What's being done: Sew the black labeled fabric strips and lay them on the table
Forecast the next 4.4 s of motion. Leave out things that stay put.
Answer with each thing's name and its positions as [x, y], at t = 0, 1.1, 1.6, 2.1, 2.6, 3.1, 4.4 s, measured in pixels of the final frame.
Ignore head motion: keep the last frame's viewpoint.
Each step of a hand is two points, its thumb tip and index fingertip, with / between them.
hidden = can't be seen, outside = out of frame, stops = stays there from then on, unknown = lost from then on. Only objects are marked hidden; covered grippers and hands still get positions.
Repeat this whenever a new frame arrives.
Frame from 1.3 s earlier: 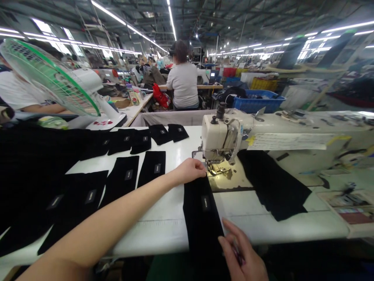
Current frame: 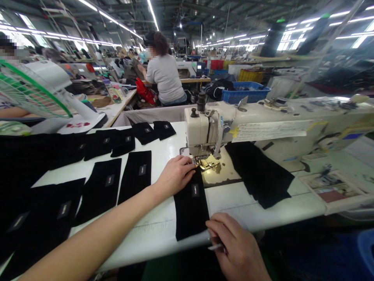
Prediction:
thread snips: [217, 247] [218, 249] [213, 228] [210, 207] [203, 193] [204, 185] [208, 198]
black labeled fabric strip: [191, 203] [191, 190] [190, 180] [189, 170] [187, 161] [184, 152] [178, 146]
left hand: [194, 170]/[197, 169] [198, 236]/[211, 231] [199, 223]/[205, 215] [197, 205]/[203, 199] [194, 190]/[201, 185] [193, 179]/[199, 175] [188, 167]/[197, 165]
right hand: [220, 235]/[205, 229] [226, 242]/[206, 225] [221, 224]/[204, 213] [214, 205]/[204, 197] [209, 190]/[201, 184] [203, 180]/[199, 173] [213, 196]/[203, 185]

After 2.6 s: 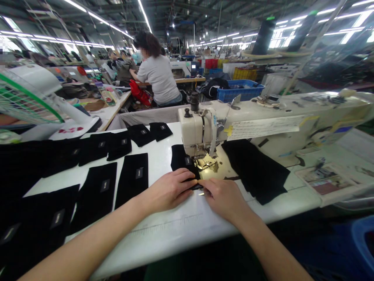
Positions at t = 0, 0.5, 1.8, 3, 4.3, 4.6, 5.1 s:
thread snips: [202, 193] [202, 185] [206, 198] hidden hidden hidden hidden
black labeled fabric strip: [183, 162] [180, 153] [174, 147] [160, 186] [76, 211] [23, 258] outside
left hand: [192, 191]/[199, 185] [191, 180]/[196, 175] [186, 168]/[194, 166] [169, 215]/[172, 216] [72, 246]/[78, 242] outside outside
right hand: [207, 190]/[199, 184] [201, 180]/[196, 174] [211, 196]/[201, 185] unknown

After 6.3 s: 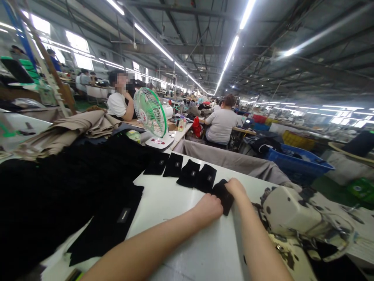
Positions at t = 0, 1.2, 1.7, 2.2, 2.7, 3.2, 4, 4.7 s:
thread snips: hidden hidden hidden hidden hidden hidden [140, 226] [193, 247]
black labeled fabric strip: [223, 195] [190, 170] [176, 166] [164, 169] [172, 198] [124, 229] [122, 260] hidden
left hand: [217, 211]/[216, 214] [182, 181]/[185, 181] [168, 177]/[171, 174] [159, 183]/[156, 182] [149, 219]/[151, 196] [100, 239]/[82, 234] [116, 260]/[114, 239] unknown
right hand: [224, 183]/[227, 181] [186, 158]/[189, 156] [173, 155]/[175, 154] [160, 155]/[163, 153] [169, 189]/[157, 177] [121, 202]/[127, 193] [122, 238]/[129, 219] [178, 257]/[177, 242]

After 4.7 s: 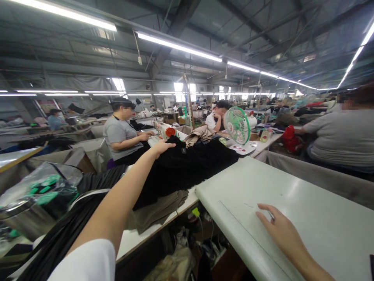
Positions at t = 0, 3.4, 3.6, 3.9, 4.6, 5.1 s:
right hand: [258, 211]/[257, 207] outside unknown

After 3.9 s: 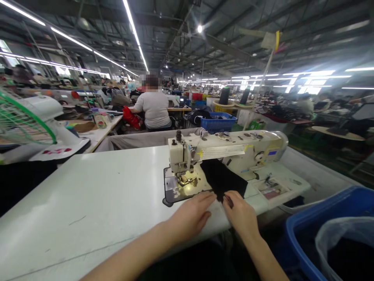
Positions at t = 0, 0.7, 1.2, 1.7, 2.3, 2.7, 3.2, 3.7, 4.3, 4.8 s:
thread snips: hidden [233, 215] [214, 244] [203, 238] [199, 244] [199, 242] [195, 240] [198, 250] [194, 233] [189, 215]
black labeled fabric strip: [223, 179] [205, 199] [183, 219] [176, 214] [175, 208] [174, 208] [173, 206] [174, 200] [174, 195] [173, 186]
left hand: [207, 213]/[219, 196] [193, 184]/[191, 182] [182, 188]/[177, 189] [178, 186]/[178, 184] [178, 186]/[181, 186] [178, 186]/[181, 185] [177, 185]/[181, 183] [181, 240]/[190, 230] [182, 231]/[188, 220] [180, 219]/[185, 209]
right hand: [227, 197]/[224, 194] [218, 215]/[214, 214] [203, 234]/[199, 239] [194, 233]/[189, 232] [196, 231]/[186, 228] [193, 230]/[185, 228] [194, 228]/[185, 229] [198, 235]/[187, 227] [193, 224]/[185, 225] [190, 213]/[184, 210]

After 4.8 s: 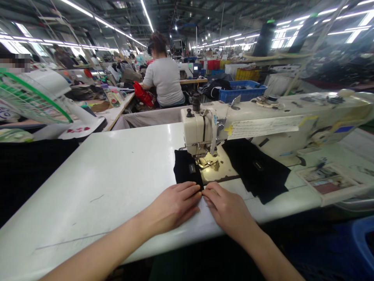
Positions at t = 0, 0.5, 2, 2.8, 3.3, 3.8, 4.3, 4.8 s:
thread snips: [209, 203] [262, 170] [315, 188] [219, 224] [223, 243] [225, 256] [222, 246] [220, 245]
black labeled fabric strip: [188, 169] [185, 161] [179, 147] [148, 157] stops
black labeled fabric strip: [256, 169] [256, 169] [266, 172] [192, 223] [192, 210] [190, 203] [191, 199] [191, 198]
left hand: [199, 209]/[204, 197] [196, 193]/[201, 185] [193, 171]/[197, 164] [196, 186]/[191, 190] [197, 171]/[196, 170] [195, 174]/[196, 173] [196, 170]/[196, 170] [194, 170]/[197, 168]
right hand: [210, 201]/[202, 197] [255, 167]/[257, 165] [283, 175]/[283, 178] [206, 215]/[203, 216] [210, 234]/[205, 233] [219, 235]/[206, 228] [218, 229]/[207, 224] [218, 228]/[206, 224]

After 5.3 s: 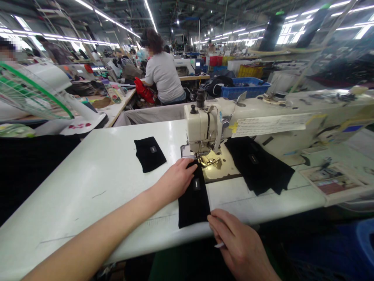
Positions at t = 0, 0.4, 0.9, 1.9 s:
thread snips: [220, 244] [221, 248] [215, 223] hidden
black labeled fabric strip: [193, 194] [193, 186] [191, 177] [187, 157]
left hand: [193, 174]/[200, 170] [200, 235]/[212, 223] [200, 219]/[209, 209] [196, 185]/[203, 179]
right hand: [228, 234]/[208, 220] [228, 236]/[210, 218] [221, 219]/[206, 209] [241, 174]/[234, 167]

